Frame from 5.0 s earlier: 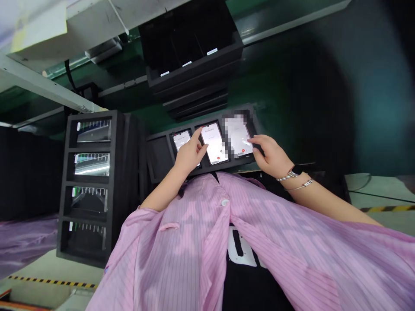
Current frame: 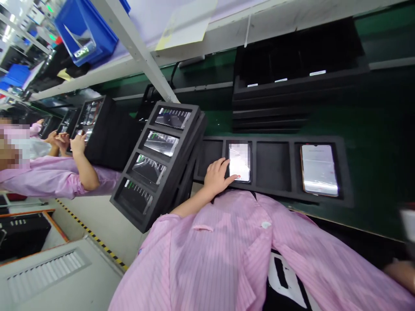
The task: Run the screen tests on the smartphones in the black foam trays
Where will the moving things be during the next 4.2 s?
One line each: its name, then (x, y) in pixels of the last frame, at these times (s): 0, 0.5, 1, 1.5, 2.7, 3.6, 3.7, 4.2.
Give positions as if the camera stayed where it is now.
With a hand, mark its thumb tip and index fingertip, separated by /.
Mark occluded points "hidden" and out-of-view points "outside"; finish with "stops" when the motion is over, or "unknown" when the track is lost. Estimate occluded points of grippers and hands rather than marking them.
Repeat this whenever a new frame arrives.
left hand: (238, 175)/(230, 161) (239, 181)/(234, 165) (240, 185)/(240, 174) (237, 180)/(235, 166) (232, 176)/(234, 168) (231, 175)/(232, 163) (231, 175)/(232, 162) (235, 171)/(230, 157)

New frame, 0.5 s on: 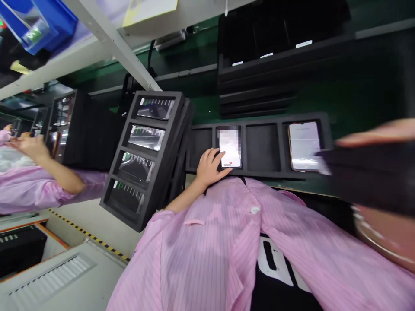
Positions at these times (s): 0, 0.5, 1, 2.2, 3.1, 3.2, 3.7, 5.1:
left hand: (231, 169)/(225, 153) (231, 173)/(231, 162) (228, 168)/(225, 155) (223, 165)/(224, 157) (223, 163)/(222, 151) (222, 163)/(222, 151) (225, 160)/(220, 146) (231, 151)/(224, 146)

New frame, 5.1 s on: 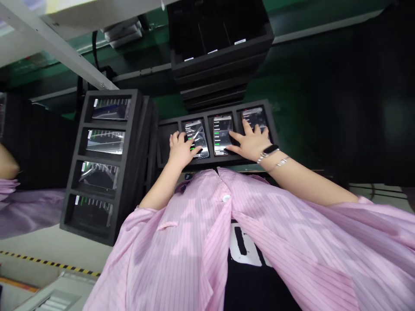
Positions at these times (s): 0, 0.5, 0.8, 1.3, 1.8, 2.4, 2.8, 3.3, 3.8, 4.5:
left hand: (200, 148)/(194, 144) (198, 166)/(193, 152) (199, 148)/(193, 136) (200, 153)/(191, 138) (199, 150)/(190, 137) (206, 165)/(204, 153) (206, 166)/(204, 153) (207, 166)/(204, 154) (207, 166)/(203, 154) (208, 160)/(201, 144)
right hand: (227, 146)/(232, 138) (230, 160)/(232, 148) (226, 141)/(231, 132) (221, 152)/(222, 135) (216, 155)/(218, 138) (216, 163)/(218, 149) stops

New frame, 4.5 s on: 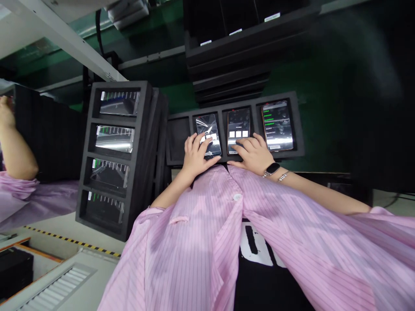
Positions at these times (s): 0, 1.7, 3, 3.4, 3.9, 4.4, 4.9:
left hand: (219, 157)/(211, 140) (206, 154)/(196, 142) (202, 152)/(193, 140) (199, 148)/(192, 135) (208, 154)/(199, 140) (207, 150)/(199, 137) (209, 147)/(196, 131)

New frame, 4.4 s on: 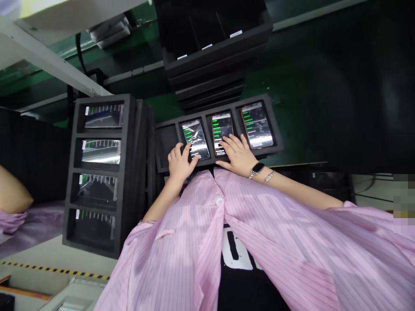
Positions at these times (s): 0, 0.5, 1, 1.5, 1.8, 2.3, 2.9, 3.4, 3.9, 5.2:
left hand: (197, 156)/(189, 144) (199, 153)/(185, 138) (206, 147)/(196, 134) (187, 144)/(176, 131) (188, 141)/(179, 128) (189, 141)/(181, 127) (193, 160)/(191, 152) (197, 162)/(193, 152) (197, 162)/(194, 154) (196, 160)/(192, 147)
right hand: (218, 161)/(221, 142) (251, 139)/(258, 122) (229, 139)/(232, 130) (233, 125)/(240, 110) (251, 121)/(258, 111) (255, 122)/(262, 113) (249, 152)/(253, 155) (223, 165)/(221, 149) (234, 163)/(239, 144) (223, 163)/(223, 145)

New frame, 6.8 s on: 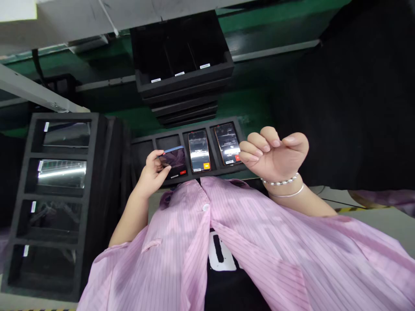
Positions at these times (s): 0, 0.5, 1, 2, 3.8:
blue-edged smartphone: (172, 162) (160, 161) (142, 159) (173, 164) (173, 164)
right hand: (285, 136)/(273, 148) (271, 119)/(264, 134) (266, 130)/(267, 144) (227, 139)/(227, 131) unknown

